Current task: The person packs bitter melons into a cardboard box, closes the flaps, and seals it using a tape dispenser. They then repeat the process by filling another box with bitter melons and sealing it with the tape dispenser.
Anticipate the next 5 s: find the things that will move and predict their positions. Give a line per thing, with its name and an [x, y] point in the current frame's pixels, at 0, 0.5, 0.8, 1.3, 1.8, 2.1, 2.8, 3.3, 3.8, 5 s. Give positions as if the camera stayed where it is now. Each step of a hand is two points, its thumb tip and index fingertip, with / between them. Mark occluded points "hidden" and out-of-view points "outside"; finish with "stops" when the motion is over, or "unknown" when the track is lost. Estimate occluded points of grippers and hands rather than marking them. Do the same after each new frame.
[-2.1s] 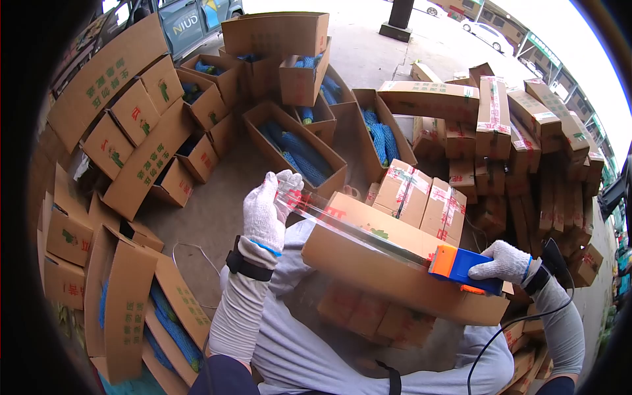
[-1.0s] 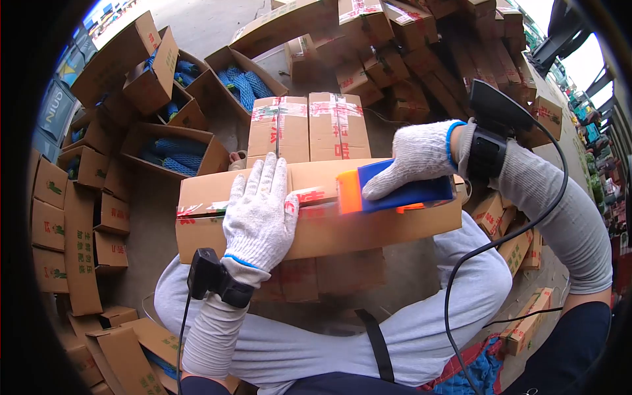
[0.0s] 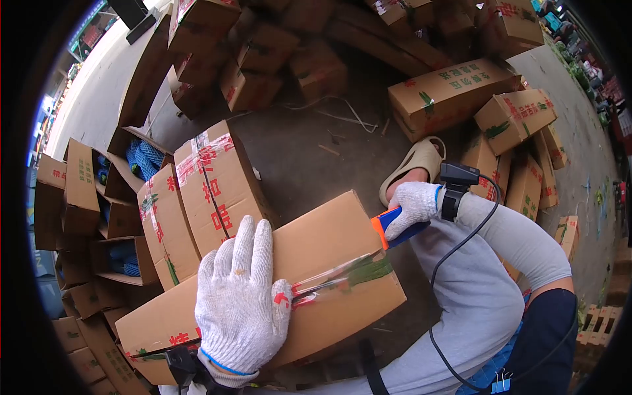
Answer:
blue and orange tape dispenser: [397, 226] [411, 246] [494, 341] [431, 381] [400, 358] [368, 308] [310, 131] [358, 212] [397, 258] [384, 362]
long printed cardboard box: [267, 291] [241, 300] [239, 351] [233, 357] [233, 357] [241, 311] [218, 313] [251, 331] [256, 335] [259, 314]
left hand: [277, 287]/[256, 230] [257, 306]/[239, 250] outside/[357, 331] outside/[448, 370] [319, 209]/[318, 201] [294, 198]/[283, 178] [246, 152]/[285, 147] [313, 250]/[330, 238] [328, 311]/[350, 284] outside
right hand: [386, 236]/[405, 226] [396, 243]/[408, 246] [501, 364]/[485, 326] outside/[430, 372] [400, 375]/[397, 361] [358, 319]/[352, 301] [282, 153]/[252, 120] [372, 184]/[348, 153] [405, 231]/[364, 201] [348, 379]/[357, 360]

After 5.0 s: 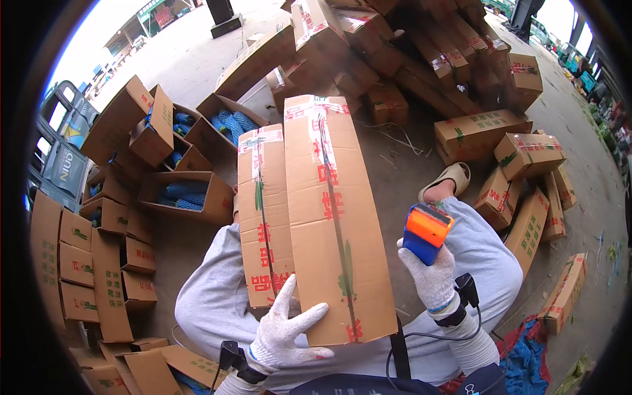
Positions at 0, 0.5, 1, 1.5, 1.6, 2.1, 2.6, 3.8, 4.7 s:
blue and orange tape dispenser: [427, 233] [420, 194] [505, 213] [465, 296] [460, 300] [416, 296] hidden hidden [415, 206]
long printed cardboard box: [334, 217] [350, 216] [338, 215] [338, 215] [338, 215] [340, 216] [346, 224] [315, 229] hidden
left hand: [329, 349]/[324, 307] [391, 326]/[413, 322] [429, 253]/[427, 233] [458, 242]/[477, 255] [469, 253]/[474, 260] [401, 162]/[394, 148] [401, 155]/[395, 152] [187, 216]/[198, 218] [134, 323]/[119, 310]
right hand: [399, 251]/[408, 236] [407, 214]/[406, 208] [500, 232]/[492, 221] [451, 320]/[450, 301] [446, 321]/[448, 303] [408, 313]/[403, 306] [388, 217]/[383, 207] [406, 226]/[400, 224] [397, 206]/[396, 199]

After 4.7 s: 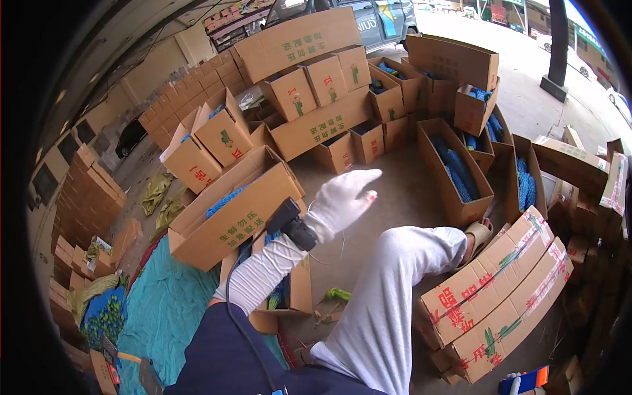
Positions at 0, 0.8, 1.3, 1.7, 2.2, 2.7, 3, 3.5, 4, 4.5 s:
blue and orange tape dispenser: [523, 381] [523, 356] outside hidden hidden hidden hidden hidden hidden [573, 359]
long printed cardboard box: [233, 209] [442, 204] [579, 313] [554, 309] [524, 295] [522, 297] [526, 299] [515, 303] [534, 310] [563, 288]
bitter melon in blue foam net: hidden hidden [571, 315] [571, 315] [542, 317] [508, 258] [514, 266] [495, 294] [494, 292] [476, 278]
left hand: [372, 194]/[375, 171] [369, 235]/[373, 222] [538, 357]/[544, 351] [498, 311]/[501, 303] [531, 300]/[550, 292] [490, 239]/[501, 230] [512, 273]/[536, 265] [506, 301]/[521, 297] [513, 307]/[534, 300] [459, 187]/[457, 178]
right hand: [523, 369]/[526, 364] [512, 351]/[513, 355] [521, 387]/[518, 388] [551, 394]/[551, 389] unknown

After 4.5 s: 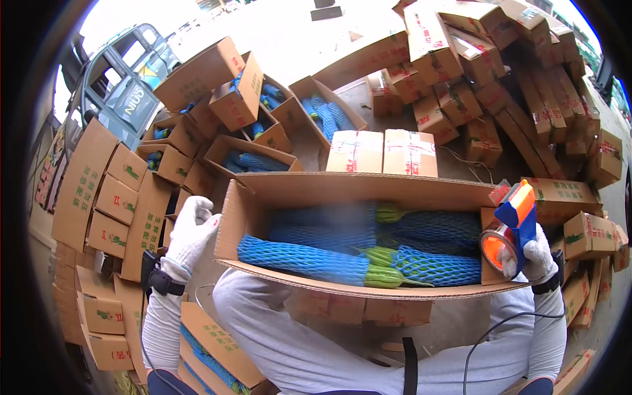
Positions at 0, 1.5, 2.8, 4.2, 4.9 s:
blue and orange tape dispenser: [512, 229] [405, 246] [392, 221] [384, 226] [517, 235]
long printed cardboard box: [365, 237] [363, 227] [322, 234] [344, 231] [384, 233]
left hand: [216, 218]/[210, 211] [369, 200]/[358, 155] [305, 225]/[346, 214] [291, 241]/[291, 226] [343, 217]/[344, 186]
right hand: [532, 249]/[505, 232] [406, 285]/[399, 267] [402, 235]/[405, 232] [367, 228]/[414, 224] [509, 240]/[532, 236]

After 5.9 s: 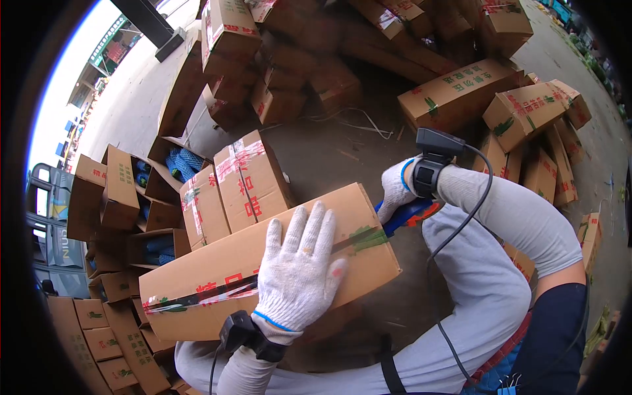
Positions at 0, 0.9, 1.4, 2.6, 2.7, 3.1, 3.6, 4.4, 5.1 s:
blue and orange tape dispenser: [407, 214] [443, 355] [388, 339] [362, 175] [443, 203] [348, 324] [334, 309] [428, 356] [439, 265]
long printed cardboard box: [269, 267] [248, 301] [248, 301] [233, 289] [230, 295] [258, 256] [236, 302] [293, 312] [297, 271]
left hand: [338, 263]/[325, 216] [409, 373]/[452, 344] [322, 186]/[323, 185] [300, 193]/[313, 200] [293, 230]/[300, 217] [152, 284]/[159, 282] [366, 374]/[360, 366] [438, 331]/[444, 322] [378, 218]/[367, 219]
right hand: [385, 229]/[400, 210] [434, 379]/[436, 356] [384, 362]/[386, 347] [361, 191]/[354, 163] [410, 224]/[417, 204] [322, 336]/[334, 316] [334, 338]/[341, 313] [409, 384]/[410, 366] [370, 290]/[364, 280]

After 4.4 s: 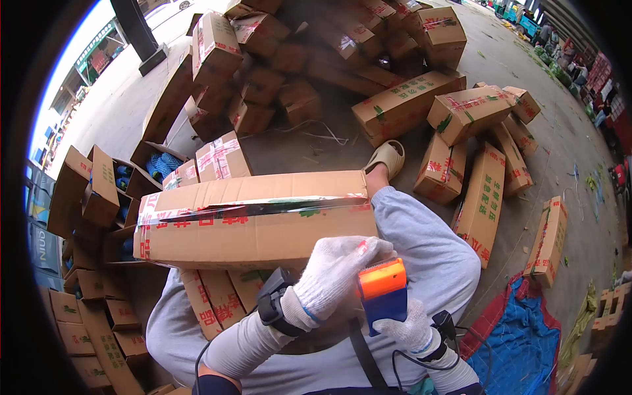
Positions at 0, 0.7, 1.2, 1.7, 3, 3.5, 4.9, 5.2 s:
blue and orange tape dispenser: [383, 294] [371, 199] [360, 135] [410, 216] [305, 243] [304, 244] [393, 170] [312, 198]
long printed cardboard box: hidden hidden hidden hidden outside outside [211, 250] [213, 246]
left hand: [372, 232]/[382, 239] [324, 175]/[317, 182] [323, 164]/[333, 167] [217, 199]/[223, 177] outside outside [109, 263]/[107, 262] [140, 283]/[138, 273]
right hand: [370, 324]/[368, 309] [330, 265]/[324, 258] [349, 120]/[330, 114] [384, 216]/[386, 208] [296, 251]/[297, 240] [294, 253]/[297, 250] [434, 156]/[393, 194] [325, 206]/[318, 199]

